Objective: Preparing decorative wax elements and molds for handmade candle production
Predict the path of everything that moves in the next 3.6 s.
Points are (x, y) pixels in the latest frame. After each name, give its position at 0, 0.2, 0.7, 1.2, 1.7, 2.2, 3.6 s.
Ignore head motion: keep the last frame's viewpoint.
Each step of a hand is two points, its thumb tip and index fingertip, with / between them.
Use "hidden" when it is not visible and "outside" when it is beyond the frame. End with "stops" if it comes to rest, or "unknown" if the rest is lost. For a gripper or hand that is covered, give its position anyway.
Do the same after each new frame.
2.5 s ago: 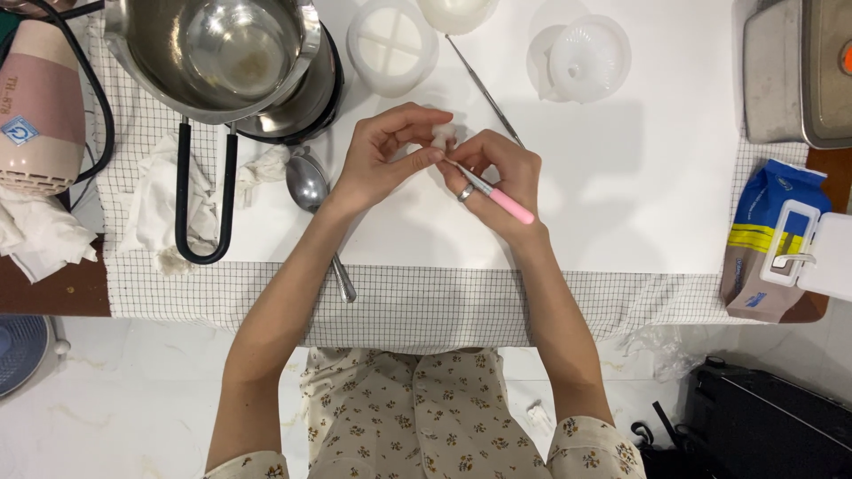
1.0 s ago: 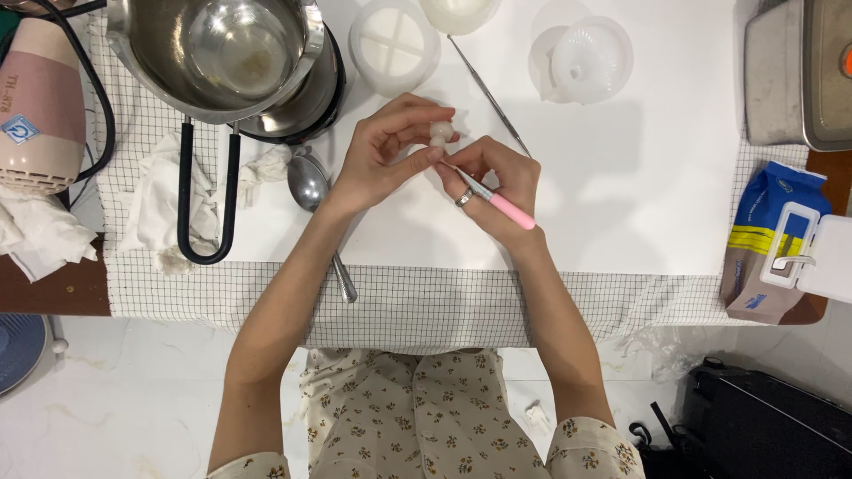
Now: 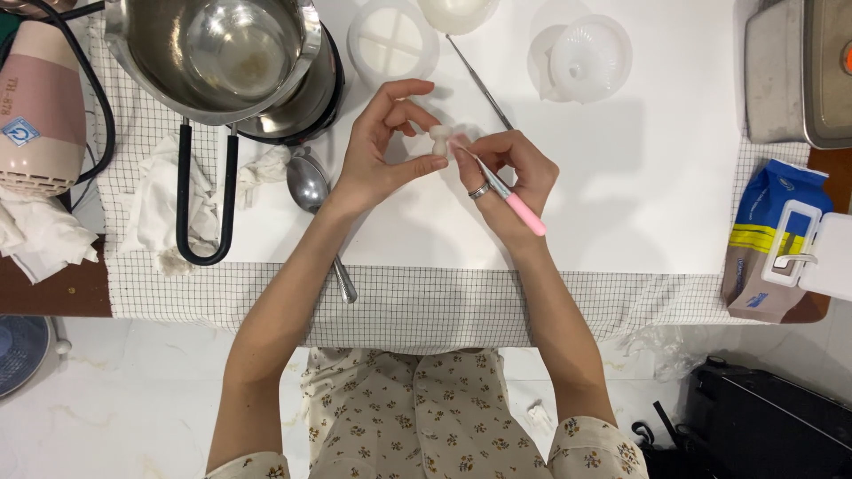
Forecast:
small white wax figurine: (439, 138) (435, 134) (432, 138) (439, 134) (443, 140) (446, 141) (452, 157)
pink-handled makeup brush: (503, 190) (507, 192) (487, 201) (491, 193) (476, 200) (484, 194) (488, 193)
left hand: (450, 158)/(430, 92) (447, 154)/(423, 89) (446, 157)/(431, 97) (441, 150)/(431, 92) (450, 170)/(443, 104) (450, 169)/(441, 102) (460, 171)/(461, 140)
right hand: (458, 150)/(469, 158) (464, 149)/(476, 159) (437, 171)/(446, 177) (449, 160)/(463, 152) (452, 161)/(446, 160) (454, 158)/(459, 153) (447, 166)/(457, 149)

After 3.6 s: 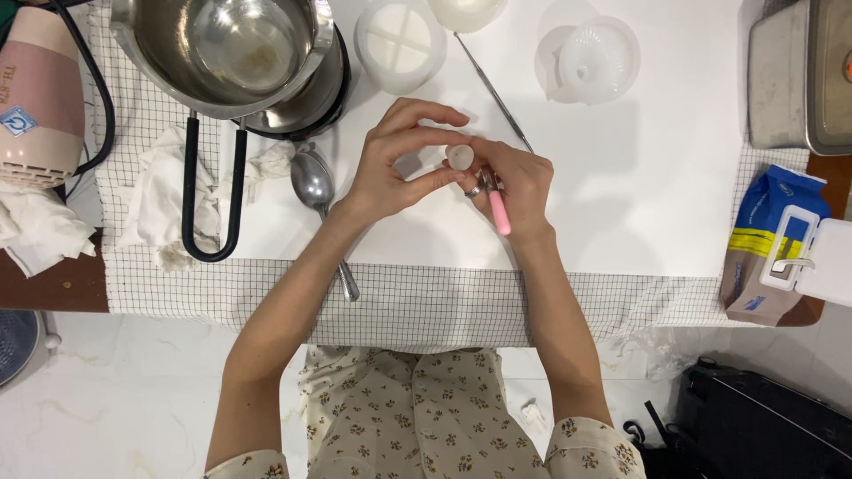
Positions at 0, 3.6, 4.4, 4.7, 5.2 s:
small white wax figurine: (459, 157) (466, 141) stops
pink-handled makeup brush: (494, 194) (427, 160) stops
right hand: (454, 166)/(464, 149) (467, 154)/(471, 140) (466, 154)/(469, 139) (468, 153)/(470, 133) (481, 151)/(481, 130)

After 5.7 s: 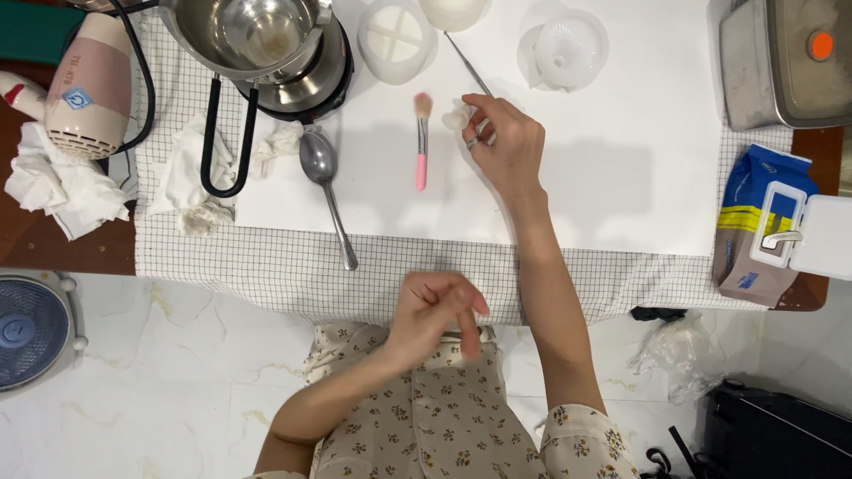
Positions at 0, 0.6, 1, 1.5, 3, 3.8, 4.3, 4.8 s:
ribbed white wax bowl: (454, 7) (454, 7) (454, 7) (454, 7) (454, 7) (483, 168) (485, 194) (470, 170)
translucent silicone mold with pointed flaps: (567, 49) (567, 49) (567, 49) hidden (560, 53) (623, 62) (621, 54) (509, 146)
left hand: (472, 284)/(488, 316) (410, 360)/(409, 372) (353, 377)/(380, 352) (346, 378)/(372, 357) (444, 302)/(454, 293) (443, 201)/(468, 161) (459, 240)/(456, 141) (506, 221)/(456, 114)
right hand: (472, 124)/(465, 103) (473, 133)/(454, 115) (505, 68)/(559, 3) (466, 42)/outside (558, 102)/(548, 8) (678, 63)/(605, 53) (650, 74)/(601, 58) (500, 171)/(517, 131)

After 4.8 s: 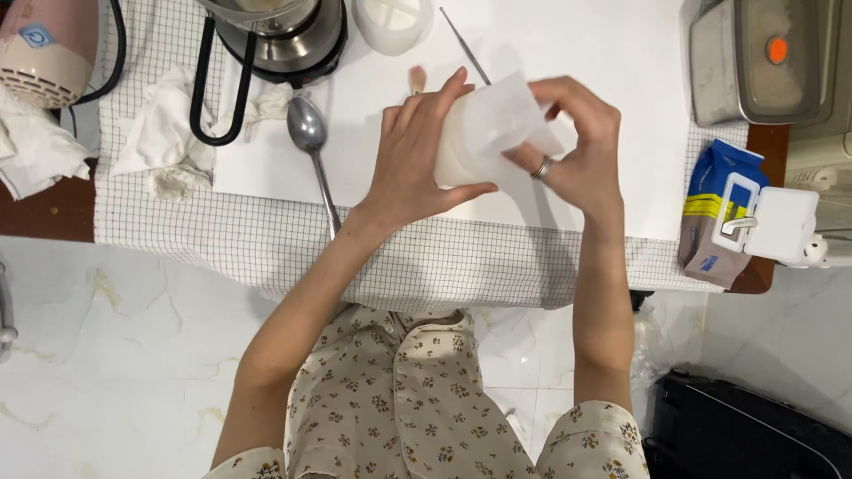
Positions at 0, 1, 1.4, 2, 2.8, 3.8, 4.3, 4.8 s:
thin metal sculpting tool: (470, 55) (470, 55) (470, 55) (470, 55) outside (443, 73) (453, 62) (455, 67)
ribbed white wax bowl: (462, 146) (435, 131) (447, 140) (442, 108) (405, 85) (396, 76) (412, 66) (401, 71)
translucent silicone mold with pointed flaps: (509, 117) (426, 61) (481, 107) (514, 104) (559, 44) stops
left hand: (502, 192)/(461, 79) (405, 121)/(418, 94) (481, 175)/(452, 85) (418, 97)/(437, 46) (346, 17)/(426, 24) (347, 16)/outside (336, 12)/outside (349, 7)/(413, 1)
right hand: (504, 138)/(521, 98) (559, 120)/(558, 31) (480, 161)/(484, 65) (487, 116)/(524, 61) (482, 50)/(492, 22) (471, 104)/(461, 108) (455, 97)/(459, 99) (460, 103)/(460, 108)

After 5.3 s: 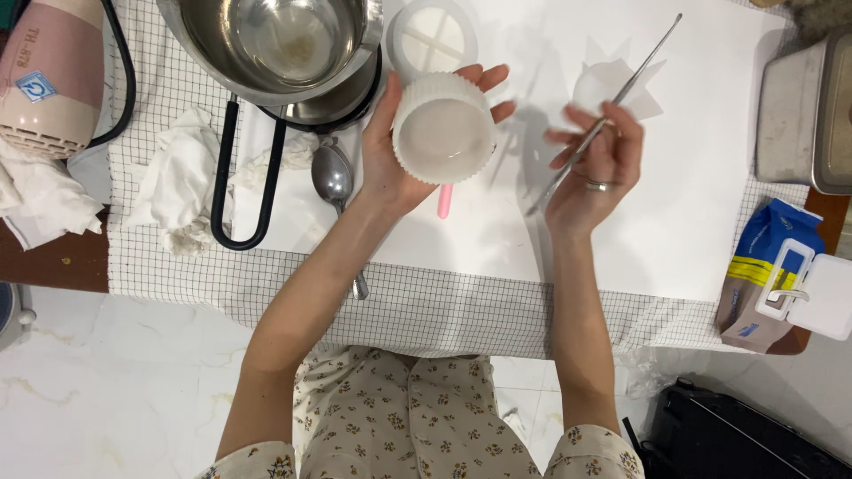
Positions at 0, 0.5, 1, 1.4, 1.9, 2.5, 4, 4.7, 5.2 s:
thin metal sculpting tool: (603, 117) (597, 140) (537, 155) (523, 151) (633, 181) (537, 200) (629, 147) (641, 166) (637, 179)
ribbed white wax bowl: (443, 128) (459, 114) (473, 121) (475, 124) (471, 127) (484, 119) (547, 80) (523, 84) (523, 84)
left hand: (392, 73)/(478, 72) (417, 84)/(481, 67) (484, 107)/(499, 93) (488, 121)/(509, 93) (441, 94)/(487, 74) (445, 104)/(486, 84) (475, 100)/(463, 15) (445, 88)/outside (457, 89)/outside
right hand: (597, 135)/(606, 109) (578, 164)/(574, 140) (473, 194)/(490, 164) (462, 194)/(481, 157) (564, 158)/(579, 185) (494, 218)/(502, 193) (545, 120)/(548, 118) (549, 117)/(549, 115) (552, 121)/(548, 117)

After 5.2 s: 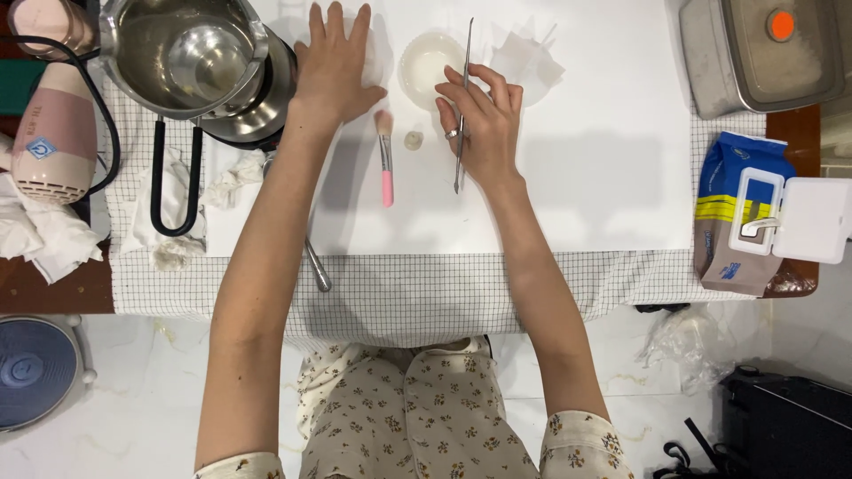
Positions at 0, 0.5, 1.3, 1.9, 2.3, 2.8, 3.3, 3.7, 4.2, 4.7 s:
thin metal sculpting tool: (463, 106) (465, 111) (479, 111) (539, 110) (487, 230) (471, 232) (484, 235) stops
round silicone mold with cross-shaped top: hidden (367, 58) (444, 188) (427, 189) (420, 190) stops
left hand: (383, 93)/(362, 8) (383, 99)/(358, 34) (442, 229)/(451, 163) (444, 231)/(405, 160) (444, 223)/(388, 163) (447, 223)/(385, 161) (442, 222)/(388, 167) (436, 220)/(406, 200) (431, 218)/(406, 189) (450, 229)/(423, 179)
right hand: (445, 94)/(440, 91) (446, 97)/(439, 98) (462, 92)/(453, 88) (533, 111)/(542, 96) (477, 222)/(495, 201) (457, 221)/(470, 207) (473, 219)/(483, 218) stops

